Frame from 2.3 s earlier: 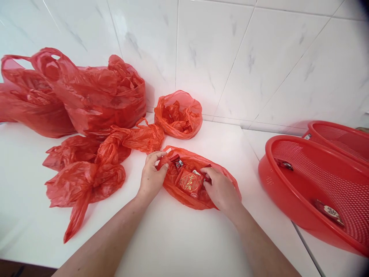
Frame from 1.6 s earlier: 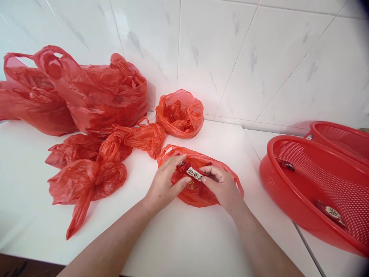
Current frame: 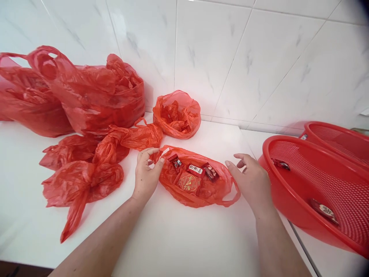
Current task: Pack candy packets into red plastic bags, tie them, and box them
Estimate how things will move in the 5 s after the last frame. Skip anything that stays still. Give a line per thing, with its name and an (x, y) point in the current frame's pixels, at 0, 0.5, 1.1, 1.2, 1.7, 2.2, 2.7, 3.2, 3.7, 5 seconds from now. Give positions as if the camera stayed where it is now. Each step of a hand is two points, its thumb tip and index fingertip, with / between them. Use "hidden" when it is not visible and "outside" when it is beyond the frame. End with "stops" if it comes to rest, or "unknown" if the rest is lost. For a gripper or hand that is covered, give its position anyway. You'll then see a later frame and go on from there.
red plastic bag: (195, 178) (195, 179) (208, 174) (215, 171) (207, 178) (202, 168) (202, 161) (195, 164) (191, 175) (191, 180)
left hand: (164, 159)/(160, 150) (163, 157)/(156, 150) (159, 130)/(152, 122) (153, 111)/(144, 98) (159, 134)/(141, 89) (193, 159)/(183, 140) (177, 144)/(178, 140) (174, 150)/(178, 147) (187, 155)/(190, 158) (184, 154)/(190, 156)
right hand: (229, 163)/(234, 159) (233, 185)/(246, 200) (282, 143)/(277, 151) (313, 120)/(304, 129) (283, 135)/(290, 119) (217, 143)/(233, 138) (228, 140)/(223, 143) (219, 149)/(218, 147) (211, 153)/(200, 165) (207, 155)/(186, 154)

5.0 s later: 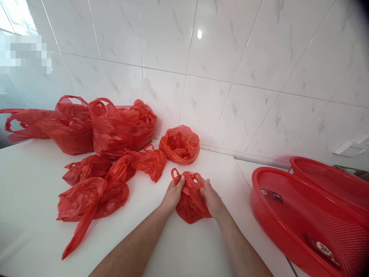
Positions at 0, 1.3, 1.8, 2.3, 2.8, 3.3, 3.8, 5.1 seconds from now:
red plastic bag: (191, 199) (193, 201) (194, 200) (194, 203) (196, 200) (201, 191) (202, 194) (102, 172)
left hand: (186, 176)/(190, 179) (190, 178)/(195, 177) (188, 176)/(192, 175) (192, 179)/(197, 178) (190, 179)/(193, 174) (182, 175)/(185, 183) (191, 185)/(187, 171) (152, 169)/(151, 158)
right hand: (205, 178)/(188, 177) (195, 185)/(195, 184) (199, 185)/(196, 182) (197, 186)/(195, 185) (206, 180)/(203, 177) (223, 181)/(224, 177) (218, 182)/(217, 181) (205, 186)/(203, 189)

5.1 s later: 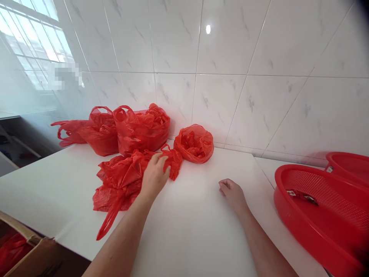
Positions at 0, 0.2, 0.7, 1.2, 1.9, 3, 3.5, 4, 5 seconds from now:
red plastic bag: (171, 161) (169, 159) (213, 175) (220, 163) (203, 169) (210, 189) (212, 198) (210, 191) (211, 199)
left hand: (168, 166)/(167, 157) (179, 176)/(179, 165) (200, 195)/(206, 200) (193, 180)/(194, 179) (194, 189)/(195, 186) (183, 164)/(180, 166) (203, 195)/(210, 196) unknown
right hand: (221, 184)/(219, 187) (220, 184)/(219, 188) (224, 181)/(224, 181) (234, 178)/(235, 176) (203, 192)/(200, 196) (205, 191)/(208, 184) (207, 201)/(204, 194) (223, 185)/(220, 181) (229, 179)/(226, 183)

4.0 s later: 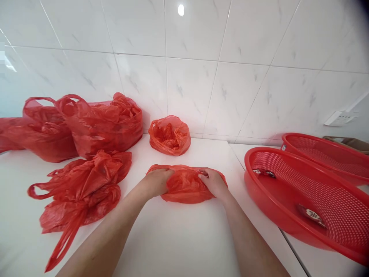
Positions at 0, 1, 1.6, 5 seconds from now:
red plastic bag: (186, 185) (188, 193) (187, 187) (189, 186)
right hand: (200, 175)/(198, 172) (205, 168)/(203, 173) (205, 170)/(201, 172) unknown

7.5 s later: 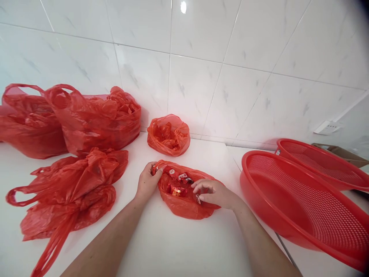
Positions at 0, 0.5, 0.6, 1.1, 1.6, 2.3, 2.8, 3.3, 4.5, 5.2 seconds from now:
bunch of small red candy packets: (179, 184) (179, 184) (179, 184) (179, 184) (179, 184) (180, 185) (180, 185) (180, 186) (186, 183) (173, 178)
dark red candy packet with cream label: (198, 195) (201, 187) (198, 188) (191, 188) (193, 186) hidden hidden hidden hidden hidden
right hand: (202, 198)/(194, 194) (201, 178)/(205, 182) (201, 178)/(203, 179) (191, 190)/(183, 176) (194, 186)/(186, 179) (194, 183)/(188, 177) (193, 185)/(190, 185) (182, 191)/(181, 178) (192, 187)/(190, 188) (175, 172)/(173, 171)

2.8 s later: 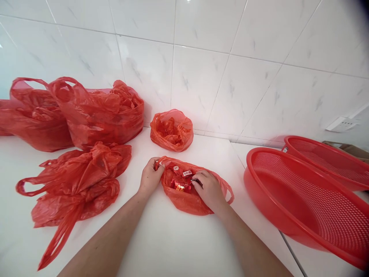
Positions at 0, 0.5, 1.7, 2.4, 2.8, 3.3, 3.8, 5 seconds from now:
red plastic bag: (190, 187) (191, 188) (193, 187) (193, 185) (193, 185) (193, 185) (195, 180) (190, 182)
bunch of small red candy packets: (183, 180) (182, 182) (189, 178) (176, 174) (175, 183) (177, 181) (177, 181) hidden
left hand: (165, 164)/(163, 160) (164, 165)/(163, 160) (160, 165)/(160, 160) (161, 164)/(162, 160) (159, 163)/(161, 160) (159, 163)/(161, 160) (151, 155)/(152, 150) (173, 191)/(166, 159)
right hand: (196, 180)/(192, 181) (184, 186)/(184, 173) (195, 182)/(193, 184) (178, 167)/(175, 166) (190, 174)/(188, 173) (224, 189)/(239, 174) (239, 169)/(239, 175) (206, 191)/(208, 160)

